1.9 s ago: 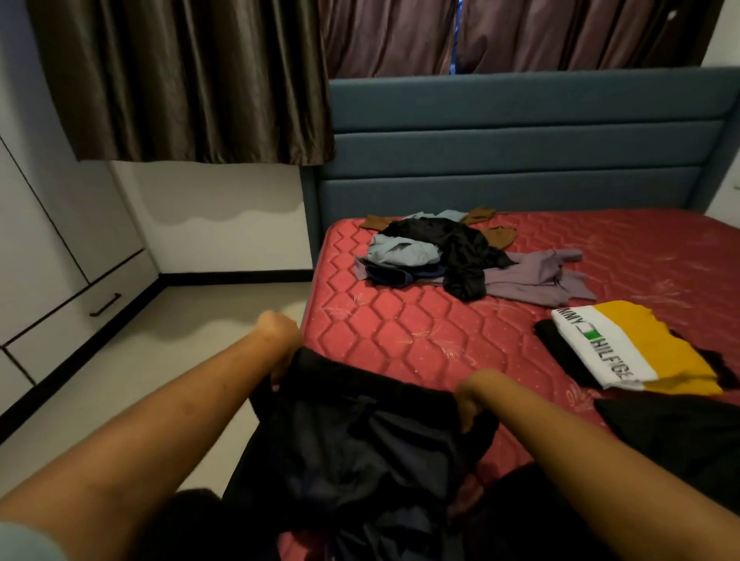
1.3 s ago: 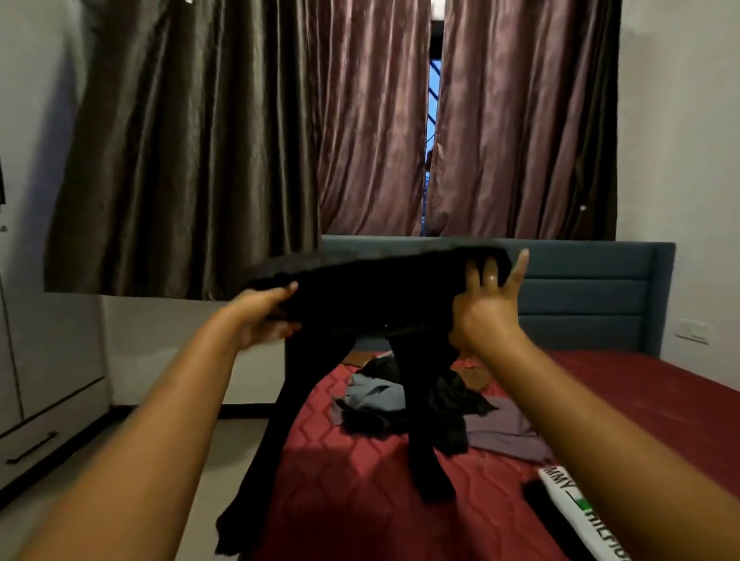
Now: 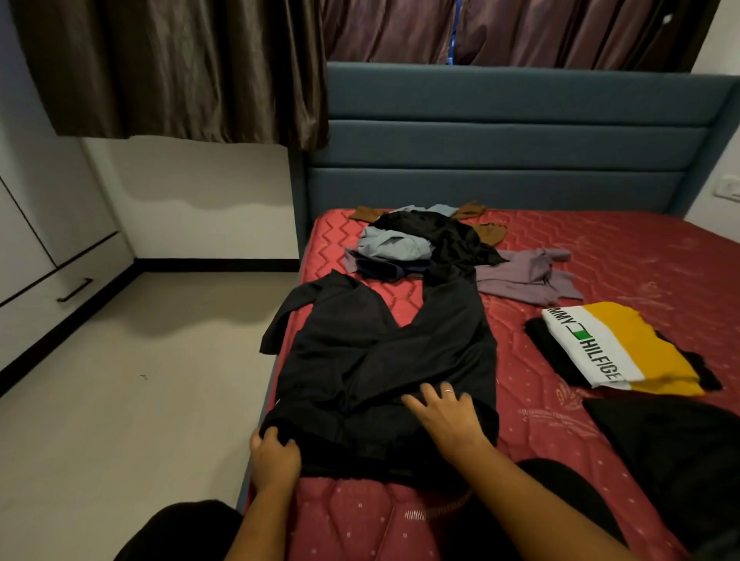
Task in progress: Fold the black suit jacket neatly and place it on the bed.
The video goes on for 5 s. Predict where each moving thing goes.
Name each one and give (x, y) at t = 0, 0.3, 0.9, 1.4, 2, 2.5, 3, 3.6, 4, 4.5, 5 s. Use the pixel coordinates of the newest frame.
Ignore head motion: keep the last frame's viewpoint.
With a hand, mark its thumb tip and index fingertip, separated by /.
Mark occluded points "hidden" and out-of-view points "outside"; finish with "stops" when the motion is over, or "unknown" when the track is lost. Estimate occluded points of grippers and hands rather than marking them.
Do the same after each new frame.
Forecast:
black suit trousers: (382, 376) (383, 377) (385, 372) (385, 382) (382, 380) (398, 355) (406, 359) (406, 359) (402, 360) (371, 329) (337, 320)
left hand: (289, 447)/(275, 434) (280, 475)/(269, 457) (285, 428)/(290, 428) (279, 413)/(280, 417) (320, 392)/(316, 363) (375, 349)/(382, 302) (400, 317)/(392, 285) (410, 317)/(399, 304) (396, 320)/(394, 296) (353, 262)/(376, 228) (273, 132)/(296, 122)
right hand: (430, 436)/(412, 405) (470, 447)/(462, 432) (483, 424)/(473, 413) (475, 489)/(482, 473) (441, 373)/(431, 351) (418, 320)/(408, 297) (397, 300)/(396, 293) (404, 312)/(396, 269) (407, 312)/(386, 274) (402, 341)/(400, 320) (381, 456)/(364, 421)

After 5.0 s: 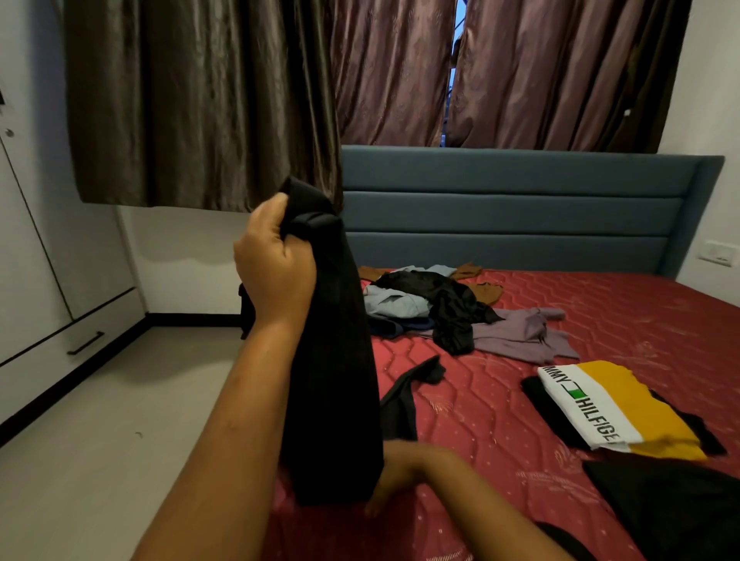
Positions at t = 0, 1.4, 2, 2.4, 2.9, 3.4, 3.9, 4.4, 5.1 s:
black suit trousers: (332, 370) (441, 468) (444, 445) (441, 438) (433, 443) (433, 443) (453, 448) (466, 445) (470, 442)
left hand: (286, 218)/(304, 209) (351, 451)/(355, 445) (502, 504)/(493, 467) (516, 520)/(490, 459) (522, 523)/(494, 456) (523, 496)/(489, 457) (561, 462)/(546, 426) (554, 433)/(543, 414) (562, 462)/(542, 434)
right hand: (372, 512)/(357, 476) (526, 487)/(512, 463) (539, 439)/(547, 427) (547, 426)/(550, 435) (547, 439)/(564, 433) (608, 436)/(594, 433) (575, 422)/(575, 408) (597, 393)/(596, 381) (623, 382)/(611, 405)

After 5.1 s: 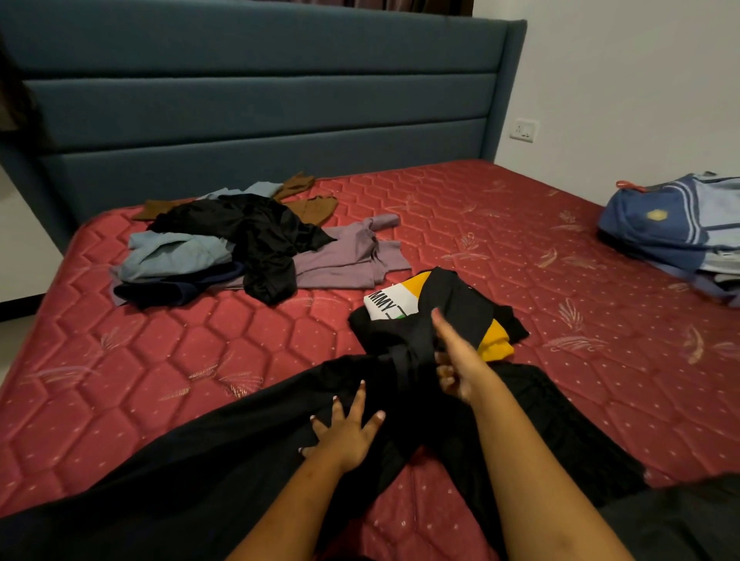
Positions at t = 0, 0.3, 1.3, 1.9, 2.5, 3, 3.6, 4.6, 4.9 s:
black suit trousers: (266, 445) (263, 451) (297, 458) (221, 499) (195, 524) (193, 521) outside (143, 541) (162, 535)
left hand: (384, 417)/(365, 385) (401, 423)/(388, 395) (257, 352)/(253, 362) (97, 377)/(112, 401) (64, 540)/(23, 481) outside outside outside/(24, 537) outside/(7, 538)
right hand: (433, 312)/(425, 340) (363, 360)/(360, 360) (371, 320)/(370, 306) (352, 477)/(334, 429) (365, 434)/(355, 405) (359, 448)/(341, 425) outside/(156, 477) outside (201, 495)/(219, 444)

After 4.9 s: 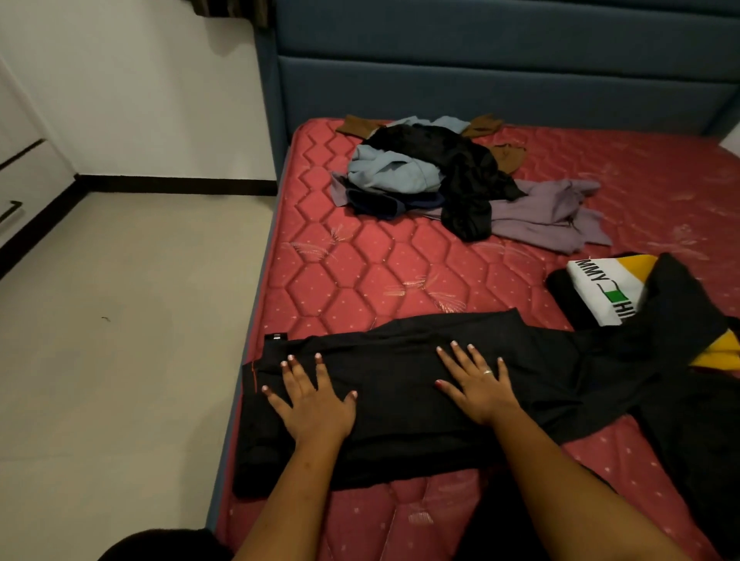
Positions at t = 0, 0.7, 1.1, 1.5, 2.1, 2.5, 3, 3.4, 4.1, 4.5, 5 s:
black suit trousers: (405, 393) (439, 390) (448, 383) (458, 373) (489, 373) (496, 375) (554, 395) (445, 395) (404, 402) (405, 400) (412, 400)
left hand: (349, 386)/(311, 352) (476, 407)/(465, 352) (578, 420)/(569, 383) (603, 399)/(591, 372) (671, 434)/(639, 372) (661, 403)/(642, 367) (480, 282)/(515, 287) (411, 357)/(393, 336) (305, 398)/(305, 358) (334, 408)/(310, 360) (337, 417)/(282, 388)
right hand: (434, 378)/(439, 345) (551, 370)/(558, 345) (640, 366)/(671, 354) (658, 338)/(675, 349) outside outside (584, 287)/(591, 246) (436, 412)/(418, 395) (378, 412)/(381, 369) (386, 402)/(388, 365) (357, 427)/(354, 378)

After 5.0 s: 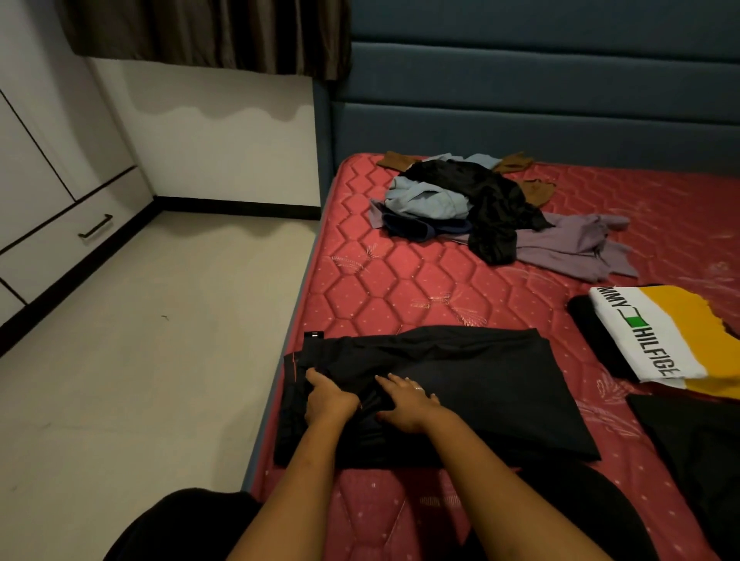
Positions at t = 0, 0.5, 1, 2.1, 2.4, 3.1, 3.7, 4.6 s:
black suit trousers: (428, 397) (441, 392) (479, 390) (476, 390) (466, 393) (465, 391) (449, 391) (390, 397)
left hand: (359, 404)/(314, 376) (411, 314)/(399, 310) (523, 293)/(493, 256) (538, 400)/(533, 344) (532, 398)/(534, 350) (578, 430)/(560, 381) (519, 364)/(513, 354) (356, 392)/(363, 351)
right hand: (376, 415)/(377, 373) (389, 422)/(378, 405) (582, 378)/(598, 362) unknown

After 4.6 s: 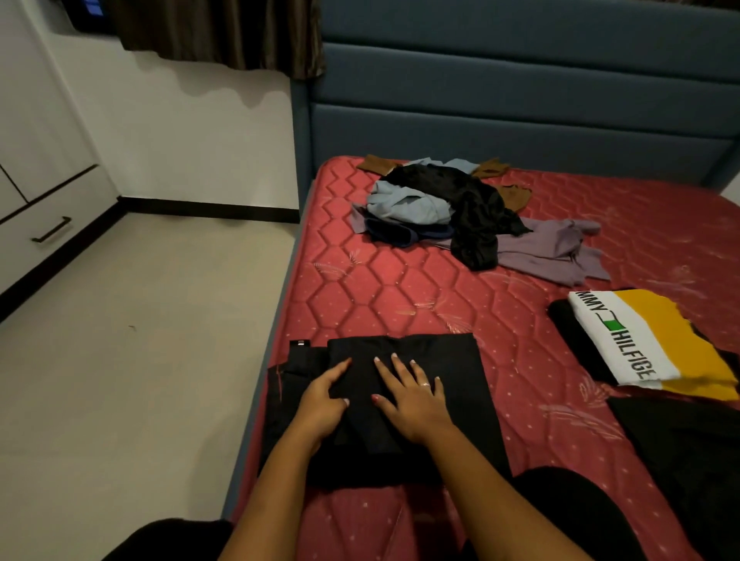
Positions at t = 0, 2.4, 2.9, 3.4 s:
black suit trousers: (379, 411) hidden (358, 319) (361, 400)

